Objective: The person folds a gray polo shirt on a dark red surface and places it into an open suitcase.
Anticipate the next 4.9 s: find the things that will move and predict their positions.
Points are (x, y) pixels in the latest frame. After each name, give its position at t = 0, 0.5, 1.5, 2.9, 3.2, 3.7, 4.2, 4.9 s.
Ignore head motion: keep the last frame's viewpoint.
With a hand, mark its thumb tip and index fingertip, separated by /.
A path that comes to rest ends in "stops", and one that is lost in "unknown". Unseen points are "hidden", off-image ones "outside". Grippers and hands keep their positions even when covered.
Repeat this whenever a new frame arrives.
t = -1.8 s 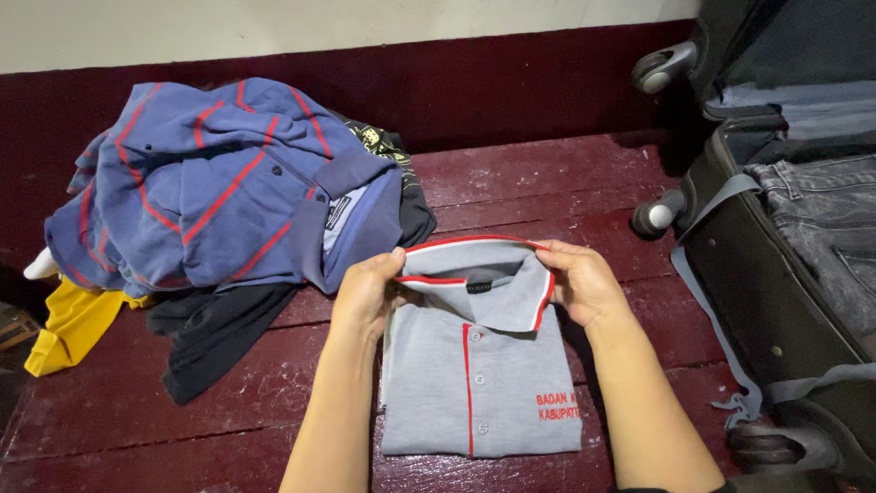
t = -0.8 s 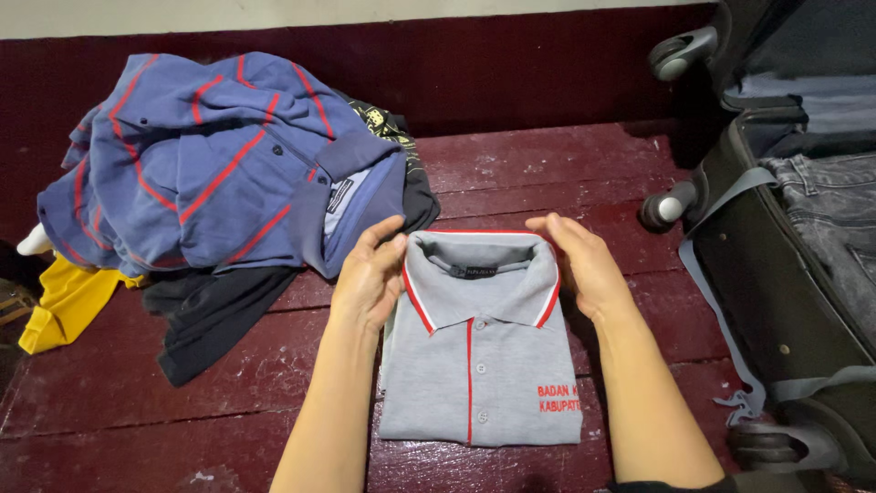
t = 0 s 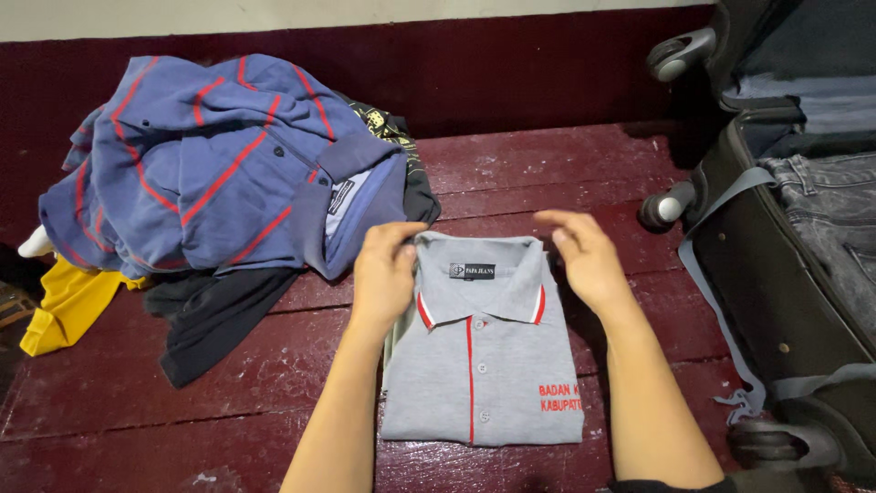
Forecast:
left hand: (410, 249)/(419, 226) (486, 286)/(469, 278) (505, 318)/(493, 305) (420, 232)/(412, 210) (432, 258)/(412, 235) (425, 248)/(407, 254) (403, 235)/(403, 222) (411, 263)/(433, 238)
right hand: (556, 234)/(540, 217) (542, 254)/(519, 247) (537, 241)/(521, 248) (481, 273)/(484, 260) (500, 247)/(503, 241) (512, 238)/(513, 241) (504, 241)/(504, 225) (470, 292)/(471, 284)

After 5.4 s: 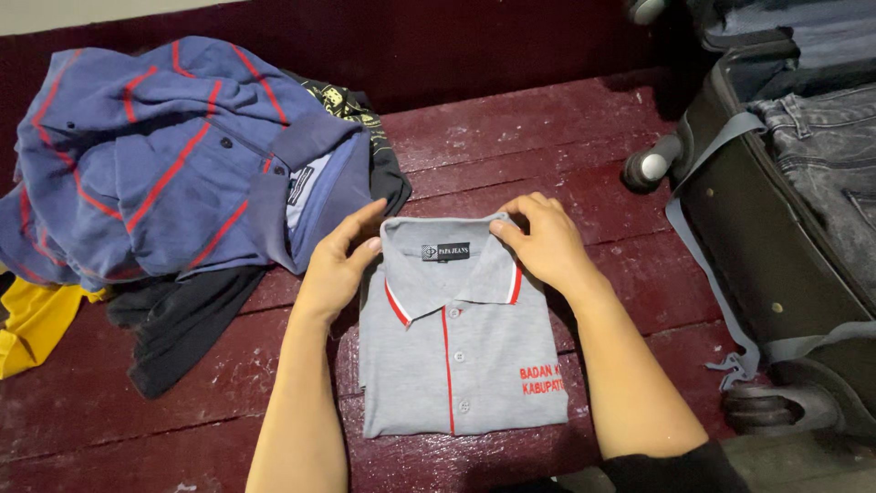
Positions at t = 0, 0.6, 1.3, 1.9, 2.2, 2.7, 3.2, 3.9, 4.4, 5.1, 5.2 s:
gray polo shirt with red trim: (463, 327) (468, 320) (473, 323) (472, 321) (475, 322) stops
left hand: (380, 245)/(383, 206) (386, 228)/(377, 222) (366, 249)/(400, 214) (393, 250)/(400, 215) (457, 309)/(441, 255) (429, 279)/(426, 238) (377, 248)/(378, 230) (382, 248)/(372, 223) (377, 246)/(368, 222) (390, 255)/(383, 231) (415, 268)/(404, 230)
right hand: (495, 227)/(504, 216) (490, 209)/(502, 202) (462, 252)/(467, 247) (481, 235)/(483, 224) (531, 202)/(530, 195) (507, 211)/(516, 204) (439, 283)/(435, 259) (422, 228)/(424, 214) (407, 221)/(416, 221) (481, 232)/(474, 211) (477, 251)/(469, 217)

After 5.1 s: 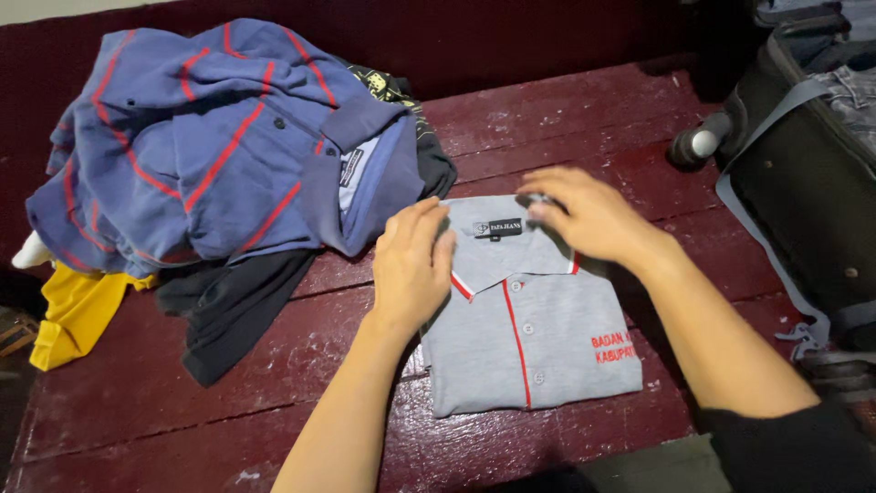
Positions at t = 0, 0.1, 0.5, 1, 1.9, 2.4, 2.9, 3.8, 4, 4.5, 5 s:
gray polo shirt with red trim: (528, 304) (530, 304) (530, 307) (527, 304) (537, 260) (540, 254) stops
left hand: (445, 234)/(439, 210) (470, 247)/(459, 210) (475, 261)/(463, 219) (504, 294)/(493, 238) (440, 241)/(437, 219) (444, 265)/(434, 266) (505, 269)/(500, 243) (519, 295)/(502, 235) (516, 296)/(499, 236) (516, 297)/(500, 235) (515, 292)/(492, 229)
right hand: (532, 213)/(522, 195) (527, 233)/(516, 200) (528, 253)/(508, 227) (523, 283)/(507, 214) (528, 252)/(524, 196) (483, 332)/(454, 266) (544, 225)/(528, 189) (531, 232)/(544, 175) (555, 210)/(599, 148) (553, 284)/(546, 203) (531, 244)/(552, 185)

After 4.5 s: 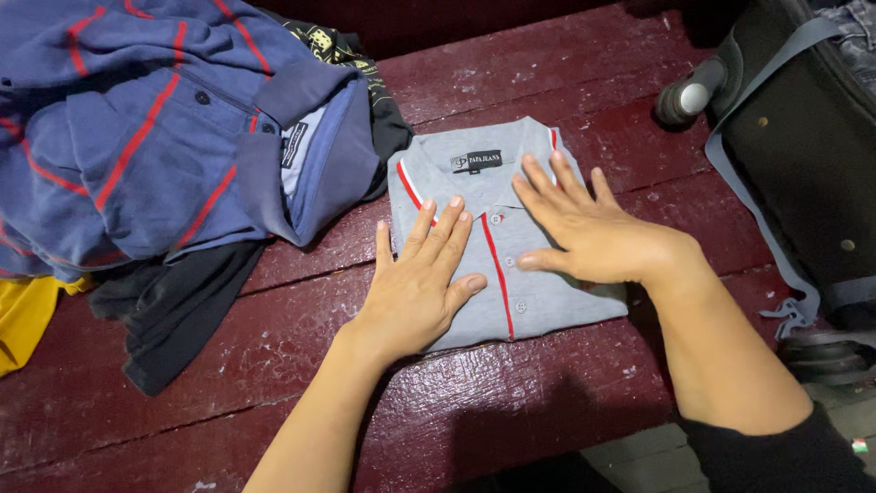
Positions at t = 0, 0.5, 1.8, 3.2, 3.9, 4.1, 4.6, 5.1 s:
left hand: (482, 284)/(463, 215) (480, 279)/(454, 210) (455, 252)/(426, 197) (469, 274)/(440, 210) (480, 248)/(440, 190) (454, 232)/(410, 182) (475, 249)/(453, 190) (477, 248)/(452, 189)
right hand: (523, 266)/(515, 175) (498, 224)/(521, 155) (513, 212)/(540, 152) (509, 201)/(529, 147) (498, 234)/(515, 169) (515, 211)/(551, 151) (499, 242)/(517, 173) (497, 248)/(504, 185)

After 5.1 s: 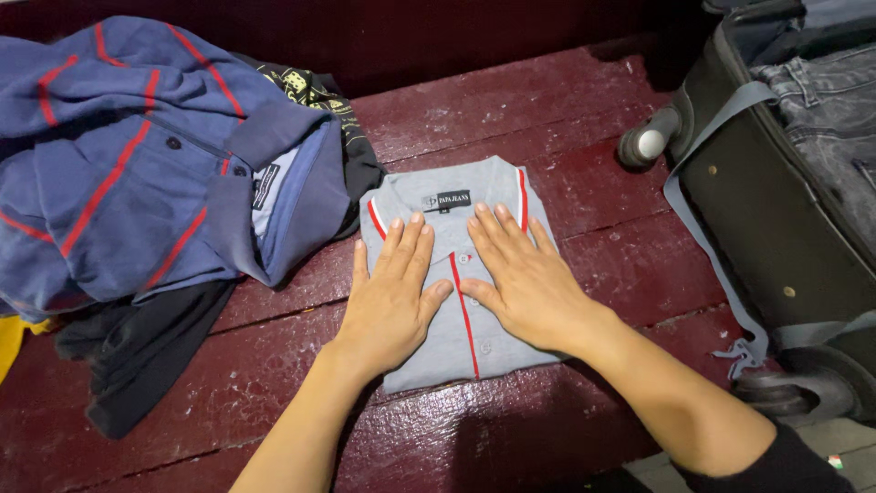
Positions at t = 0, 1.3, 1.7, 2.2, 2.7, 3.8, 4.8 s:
left hand: (447, 285)/(424, 226) (439, 277)/(418, 226) (464, 294)/(434, 235) (440, 288)/(397, 227) (429, 271)/(403, 216) (473, 308)/(457, 239) (436, 281)/(408, 221)
right hand: (467, 285)/(475, 222) (477, 263)/(500, 197) (472, 285)/(483, 216) (497, 244)/(538, 185) (484, 264)/(504, 202) (471, 283)/(477, 216) (485, 258)/(512, 197)

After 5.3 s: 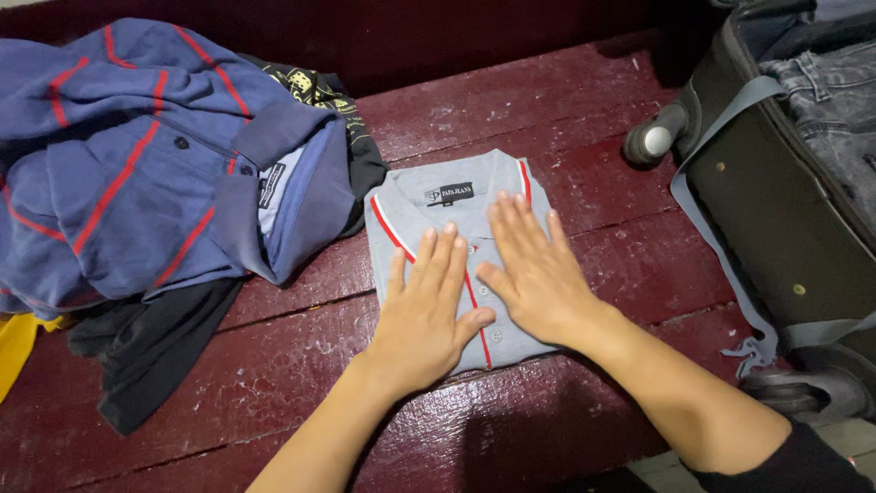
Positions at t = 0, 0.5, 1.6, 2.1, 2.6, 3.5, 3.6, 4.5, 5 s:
left hand: (490, 315)/(461, 241) (450, 276)/(419, 217) (476, 309)/(446, 230) (456, 283)/(424, 221) (461, 291)/(436, 230) (460, 290)/(436, 229) (459, 290)/(437, 227) (457, 299)/(444, 234) (453, 294)/(441, 233)
right hand: (480, 268)/(496, 205) (491, 248)/(514, 182) (472, 273)/(481, 209) (492, 249)/(506, 184) (478, 271)/(481, 209) (504, 231)/(541, 169) (493, 240)/(523, 172) (492, 254)/(511, 194) (481, 268)/(491, 203)

